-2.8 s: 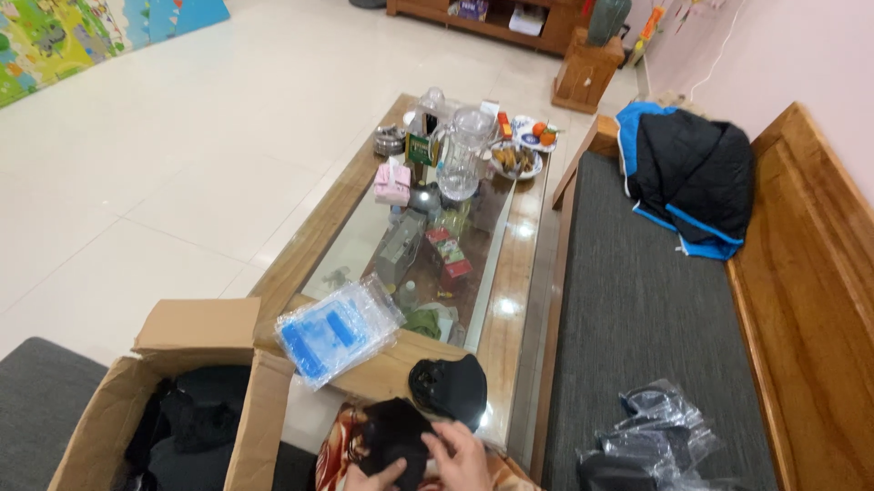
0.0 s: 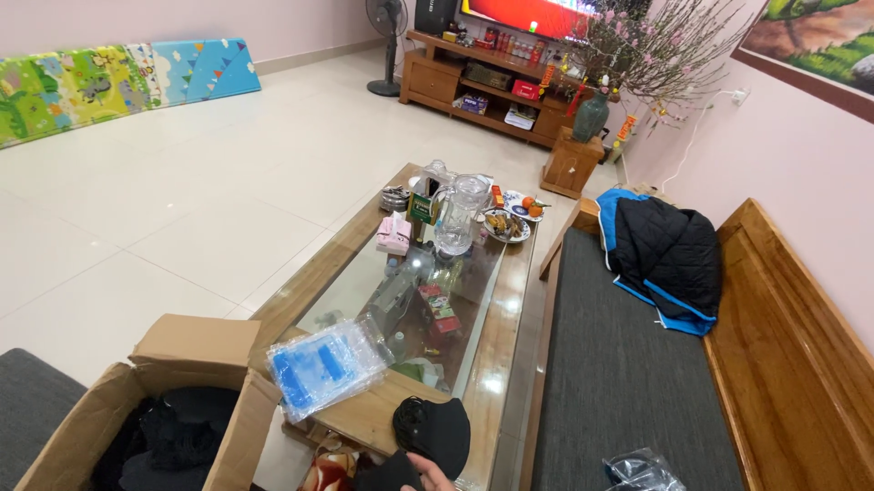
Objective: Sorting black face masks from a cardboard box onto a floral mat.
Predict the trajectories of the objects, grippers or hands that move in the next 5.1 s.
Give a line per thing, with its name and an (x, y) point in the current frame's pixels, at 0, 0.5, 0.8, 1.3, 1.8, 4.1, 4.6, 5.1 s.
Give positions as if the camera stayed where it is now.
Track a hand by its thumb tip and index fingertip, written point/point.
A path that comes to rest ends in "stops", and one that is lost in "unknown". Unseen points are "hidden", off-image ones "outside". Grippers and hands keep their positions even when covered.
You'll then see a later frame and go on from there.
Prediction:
black face mask: (392, 475) (390, 483) (382, 483) (423, 431) (444, 433) hidden hidden hidden
right hand: (402, 487)/(407, 455) (408, 483)/(413, 474) outside/(404, 486) (444, 454)/(446, 448) (463, 451)/(472, 436) outside/(406, 464) outside outside

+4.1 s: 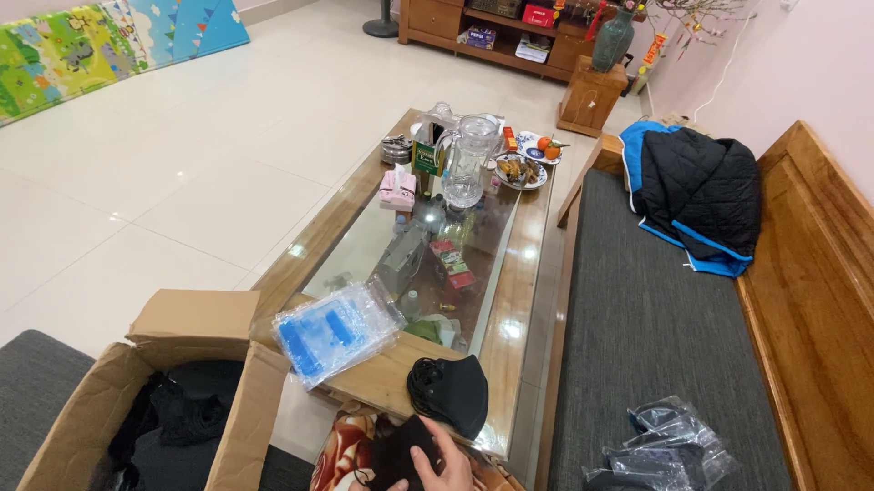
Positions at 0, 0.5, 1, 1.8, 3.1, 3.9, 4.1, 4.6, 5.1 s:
black face mask: (404, 453) (400, 464) (385, 453) (460, 393) (456, 391) hidden hidden hidden hidden
black face mask: hidden hidden hidden (386, 465) (399, 460) (395, 455) (386, 454) (393, 435) (456, 389)
right hand: (417, 454)/(421, 422) (417, 455)/(424, 456) (414, 466)/(412, 454) (481, 412)/(489, 397) (474, 414)/(482, 395) (451, 438)/(439, 434) (428, 454)/(416, 454) (423, 449)/(426, 436) (479, 404)/(486, 392)

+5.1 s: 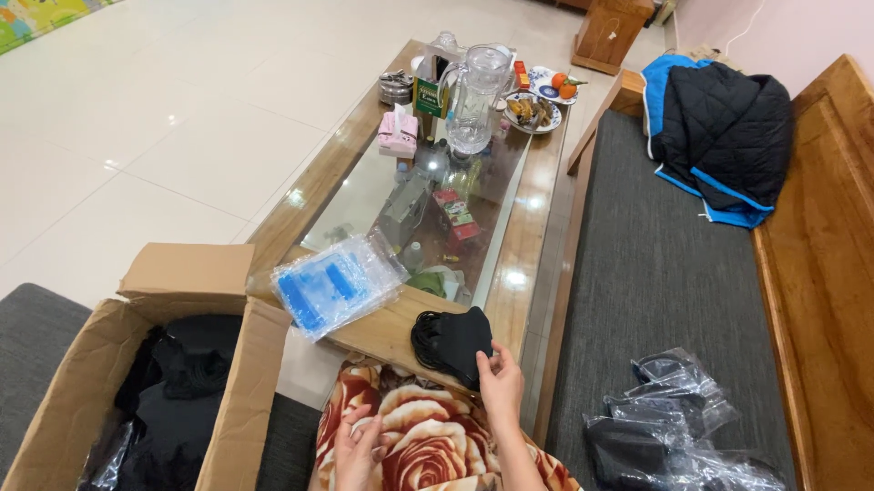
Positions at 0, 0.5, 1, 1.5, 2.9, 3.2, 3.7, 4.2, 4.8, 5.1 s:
stack of black face masks: (448, 346) (451, 348) (451, 345) (450, 340) (454, 346) (457, 348) (455, 346) (456, 351) (452, 352) (440, 378)
left hand: (376, 421)/(367, 408) (406, 398)/(396, 377) (436, 356)/(424, 306) (438, 354)/(453, 312) (440, 365)/(461, 321) (441, 364)/(462, 323) (441, 363)/(459, 321) (437, 366)/(466, 321) (439, 364)/(438, 316) (423, 368)/(403, 336)
right hand: (482, 356)/(490, 344) (467, 362)/(505, 339) (462, 361)/(471, 343) (460, 359)/(467, 335) (472, 367)/(483, 324) (461, 368)/(472, 330) (458, 370)/(472, 326) (464, 365)/(469, 338) (459, 361)/(464, 343) (452, 385)/(454, 361)

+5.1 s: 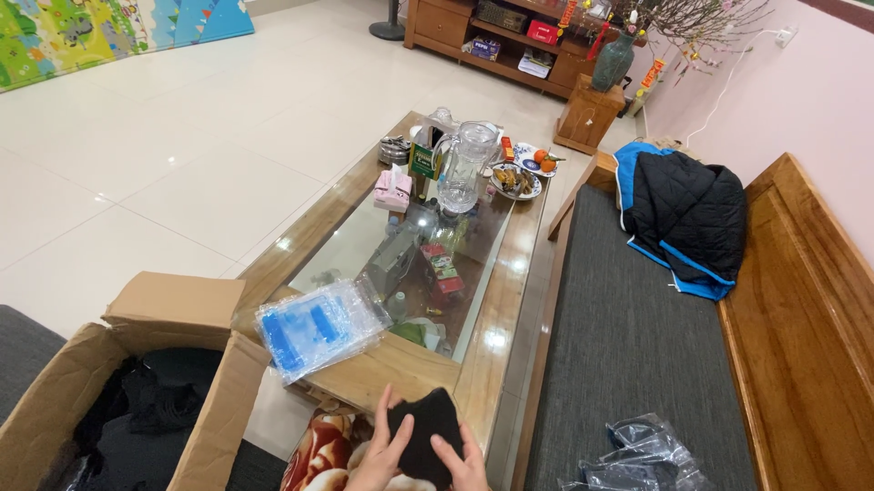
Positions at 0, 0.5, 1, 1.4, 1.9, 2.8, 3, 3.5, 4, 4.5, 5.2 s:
stack of black face masks: (426, 432) (408, 450) (400, 450) (406, 435) (467, 387) (470, 394) (465, 395) (460, 394) (468, 393) (448, 406) (450, 399)
clear plastic bag with blue strip: hidden hidden hidden hidden (331, 321) (398, 373) (396, 375) (394, 373) (395, 372) (409, 355) (433, 370)
left hand: (408, 421)/(390, 387) (403, 452)/(399, 423) (382, 441)/(390, 422) (391, 431)/(388, 412) (351, 360)/(347, 326) (411, 405)/(408, 396) (422, 398)/(417, 384) (413, 387)/(412, 388) (414, 384)/(412, 385) (419, 390)/(419, 383) (442, 425)/(449, 403)
right hand: (436, 442)/(440, 416) (420, 461)/(423, 435) (408, 469)/(411, 433) (417, 458)/(415, 438) (472, 404)/(472, 392) (475, 412)/(475, 397) (470, 411)/(470, 400) (467, 412)/(465, 399) (476, 410)/(477, 397) (457, 416)/(454, 406) (462, 412)/(460, 398)

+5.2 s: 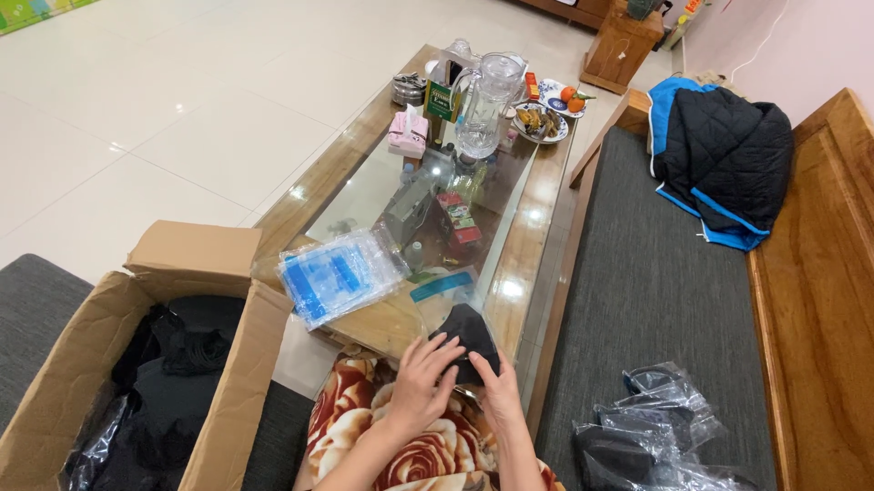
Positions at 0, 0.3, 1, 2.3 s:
stack of black face masks: (463, 345) (456, 362) (453, 353) (453, 337)
clear plastic bag with blue strip: (445, 316) (438, 335) (449, 348) (453, 334)
left hand: (455, 370)/(462, 350) (425, 346)/(416, 322) (433, 378)/(439, 362) (437, 354)/(441, 308)
right hand: (476, 357)/(473, 344) (473, 367)/(465, 357) (484, 369)/(482, 347) (454, 360)/(474, 321)

